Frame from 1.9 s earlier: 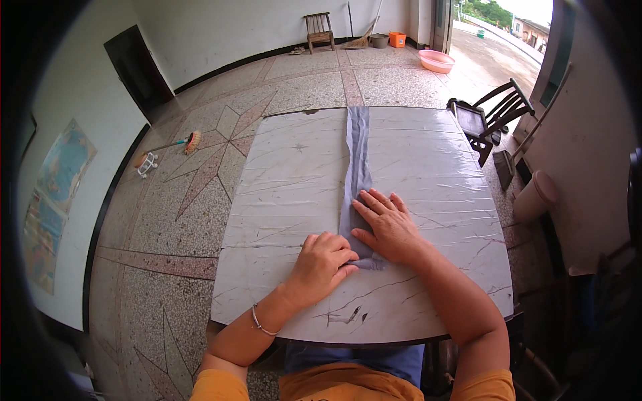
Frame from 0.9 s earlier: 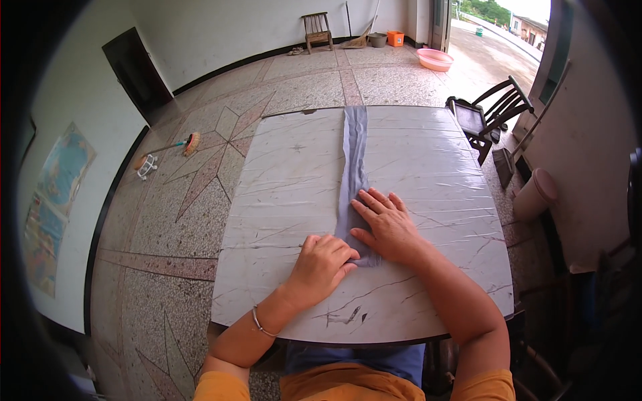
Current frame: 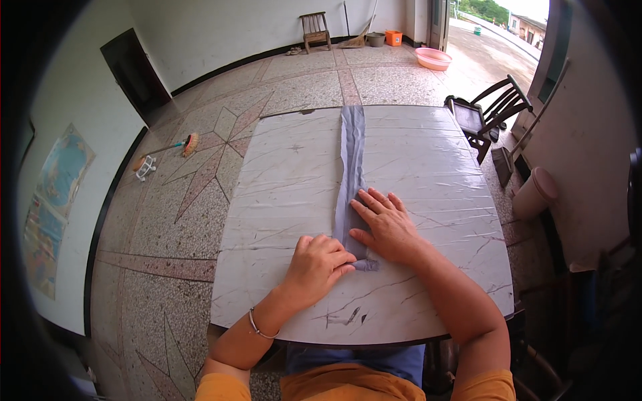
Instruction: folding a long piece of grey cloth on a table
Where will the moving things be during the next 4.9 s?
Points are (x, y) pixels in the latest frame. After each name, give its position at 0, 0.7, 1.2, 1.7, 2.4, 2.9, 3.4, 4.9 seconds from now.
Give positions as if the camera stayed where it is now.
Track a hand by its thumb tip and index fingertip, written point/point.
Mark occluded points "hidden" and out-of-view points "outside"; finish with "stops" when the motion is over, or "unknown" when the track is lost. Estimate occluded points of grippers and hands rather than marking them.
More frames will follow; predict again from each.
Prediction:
right hand: (352, 232)/(356, 201) (353, 231)/(358, 199) (354, 231)/(358, 199) (356, 232)/(350, 209) (356, 229)/(354, 206) (356, 234)/(342, 216) stops

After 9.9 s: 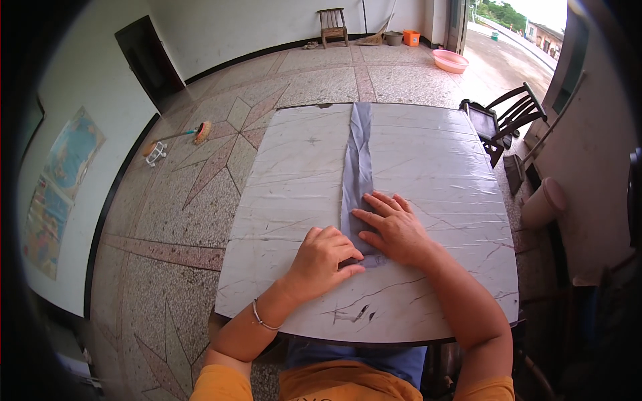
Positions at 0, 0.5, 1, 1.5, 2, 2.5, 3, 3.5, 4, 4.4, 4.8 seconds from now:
long grey cloth strip: (357, 184) (356, 186) (354, 185) (355, 185) (353, 185) (352, 185) (353, 185) (352, 185) (355, 177) (374, 176) (376, 179)
left hand: (359, 270)/(356, 260) (363, 272)/(359, 264) (359, 275)/(356, 263) (358, 269)/(357, 258) (360, 268)/(356, 260) (357, 267)/(354, 257) (359, 269)/(356, 256) (357, 264)/(354, 254) (350, 244)/(349, 235) (341, 231)/(360, 229) (349, 232)/(364, 243)

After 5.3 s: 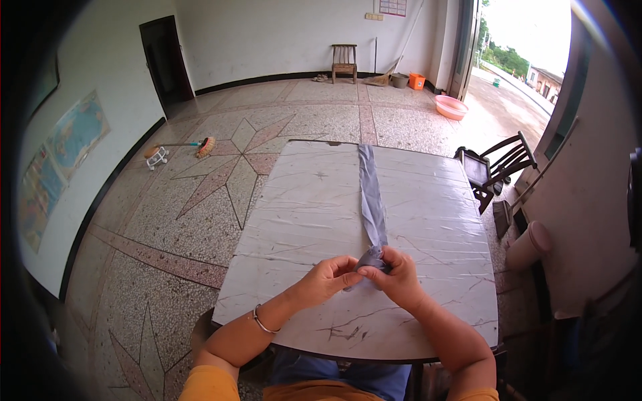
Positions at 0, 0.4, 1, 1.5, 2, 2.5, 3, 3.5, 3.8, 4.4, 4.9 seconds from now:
left hand: (358, 273)/(365, 270) (358, 276)/(368, 277) (354, 271)/(366, 275) (352, 268)/(366, 272) (353, 267)/(362, 272) (359, 275)/(366, 279) (358, 271)/(364, 279) (359, 272)/(365, 282) (357, 276)/(365, 290) (350, 263)/(360, 278) (348, 265)/(357, 282)
right hand: (358, 270)/(372, 265) (357, 277)/(369, 269) (357, 276)/(365, 267) (360, 270)/(367, 264) (357, 274)/(364, 267) (358, 274)/(365, 271) (357, 277)/(364, 270) (356, 276)/(365, 270) (355, 281)/(365, 275) (357, 274)/(362, 264) (354, 279)/(358, 265)

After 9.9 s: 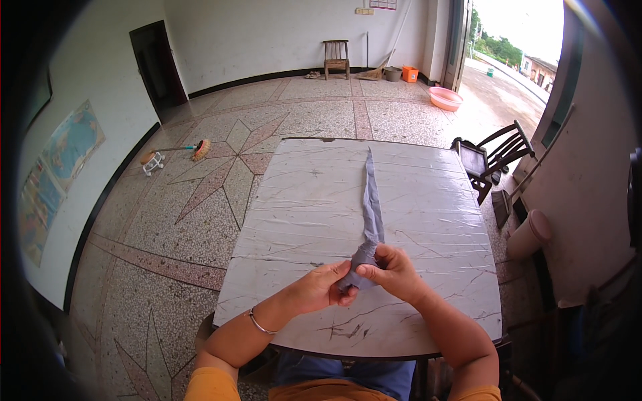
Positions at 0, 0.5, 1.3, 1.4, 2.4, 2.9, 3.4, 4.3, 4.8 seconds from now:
long grey cloth strip: (372, 229) (371, 236) (369, 237) (370, 236) (369, 234) (369, 240) stops
left hand: (344, 258)/(359, 275) (339, 257)/(353, 279) (346, 261)/(363, 276) (349, 263)/(365, 276) (351, 263)/(365, 278) (318, 273)/(322, 272) unknown
right hand: (356, 271)/(356, 261) (356, 267)/(356, 262) (352, 272)/(357, 265) (354, 273)/(359, 267) (358, 270)/(359, 262) (358, 264)/(360, 254) (348, 266)/(353, 259) (348, 260)/(357, 257) (347, 259)/(356, 258)

